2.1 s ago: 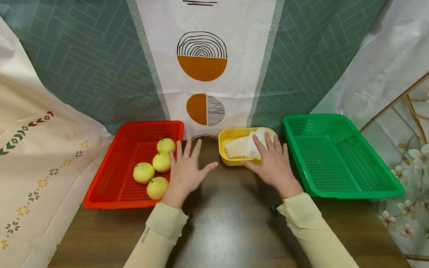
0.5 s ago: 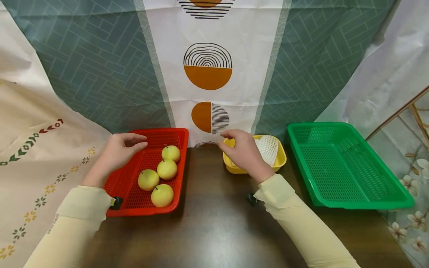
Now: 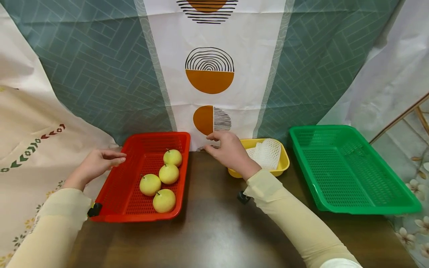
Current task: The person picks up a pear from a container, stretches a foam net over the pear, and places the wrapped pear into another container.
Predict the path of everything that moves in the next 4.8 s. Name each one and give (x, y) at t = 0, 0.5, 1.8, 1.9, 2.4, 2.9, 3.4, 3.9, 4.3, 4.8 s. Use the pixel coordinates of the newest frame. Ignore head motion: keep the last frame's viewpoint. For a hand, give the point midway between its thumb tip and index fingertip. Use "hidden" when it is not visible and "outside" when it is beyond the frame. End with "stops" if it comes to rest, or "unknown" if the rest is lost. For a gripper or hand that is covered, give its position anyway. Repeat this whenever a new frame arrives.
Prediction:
yellow pear: (169, 174) (169, 174) (170, 173) (170, 174) (170, 174) (171, 176) (168, 169) (176, 159) (202, 152) (230, 155)
left hand: (122, 158) (116, 165) (114, 168) (115, 169) (115, 170) (115, 170) (115, 170) (115, 170) (117, 168) (146, 143)
right hand: (203, 143) (182, 144) (165, 172) (166, 173) (166, 175) (166, 177) (162, 171) (171, 159) (196, 153) (223, 155)

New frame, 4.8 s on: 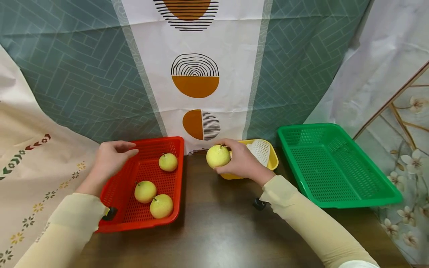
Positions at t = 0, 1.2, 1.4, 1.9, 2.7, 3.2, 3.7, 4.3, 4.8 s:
yellow pear: (218, 157) (230, 180) (232, 184) (237, 192) stops
left hand: (135, 149) (225, 182) (228, 187) (233, 196) (234, 198) (228, 191) (219, 167) stops
right hand: (211, 157) (226, 180) (227, 185) (232, 194) (234, 195) (235, 194) (243, 167) (250, 158) (252, 159)

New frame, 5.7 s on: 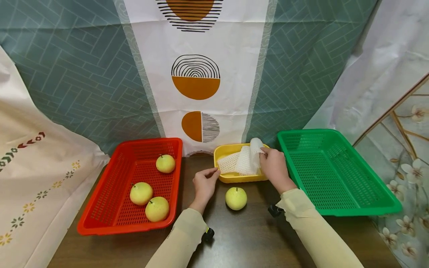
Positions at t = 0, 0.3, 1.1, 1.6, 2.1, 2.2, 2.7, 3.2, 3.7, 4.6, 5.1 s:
white foam net: (256, 152) (257, 145) (253, 138) (241, 147) (229, 154) (228, 152) (234, 148) (232, 158) (227, 179) (241, 175) (236, 181)
left hand: (217, 170) (217, 170) (217, 170) (230, 165) (234, 163) (231, 163) (231, 162) (231, 172) (228, 167) (235, 174) (234, 183)
right hand: (259, 150) (262, 144) (262, 137) (248, 147) (235, 161) (235, 162) (239, 159) (238, 160) (233, 166) (241, 177) (241, 184)

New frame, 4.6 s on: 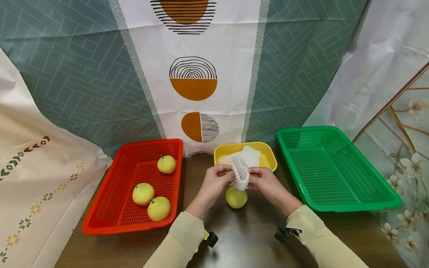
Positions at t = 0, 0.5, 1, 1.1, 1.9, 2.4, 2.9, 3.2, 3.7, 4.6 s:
yellow pear: (237, 197) (237, 197) (237, 197) (237, 197) (237, 197) (235, 198) (234, 198) (235, 198) (235, 195) (232, 176)
white foam net: (239, 173) (235, 180) (235, 186) (235, 187) (237, 191) (237, 188) (236, 188) (234, 190) (235, 188) (230, 168)
left hand: (233, 173) (233, 181) (227, 185) (227, 186) (224, 188) (223, 188) (224, 193) (222, 195) (225, 194) (221, 174)
right hand: (240, 176) (241, 182) (242, 188) (242, 189) (245, 195) (239, 191) (236, 196) (235, 197) (236, 197) (241, 174)

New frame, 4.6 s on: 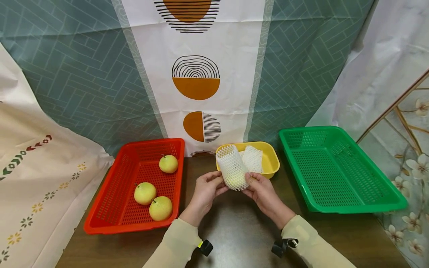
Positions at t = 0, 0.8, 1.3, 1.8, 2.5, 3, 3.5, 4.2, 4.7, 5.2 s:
yellow pear: (235, 176) (234, 174) (233, 173) (234, 169) (231, 164) (233, 165) (228, 161) (228, 157) (234, 157) (248, 148)
white foam net: (232, 168) (231, 167) (232, 167) (233, 164) (231, 161) (235, 160) (229, 157) (228, 154) (234, 154) (247, 145)
left hand: (223, 174) (222, 174) (223, 174) (225, 171) (227, 169) (226, 168) (214, 160) (220, 158) (225, 159) (238, 149)
right hand: (243, 174) (243, 173) (243, 173) (243, 170) (240, 164) (237, 164) (238, 159) (234, 157) (232, 158) (244, 150)

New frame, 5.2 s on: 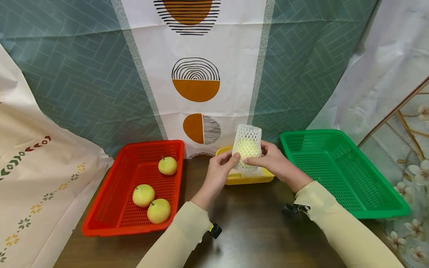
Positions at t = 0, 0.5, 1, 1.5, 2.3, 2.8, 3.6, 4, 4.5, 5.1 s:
yellow pear: (247, 151) (281, 123) (299, 120) (306, 129) hidden hidden hidden (291, 153) stops
white foam net: (247, 147) (283, 120) (303, 116) (310, 124) hidden hidden hidden (291, 149) stops
left hand: (237, 152) (263, 147) (290, 166) (301, 173) (295, 174) (292, 176) (290, 177) (290, 177) (290, 177) (284, 172)
right hand: (244, 152) (276, 125) (296, 118) (304, 126) unknown

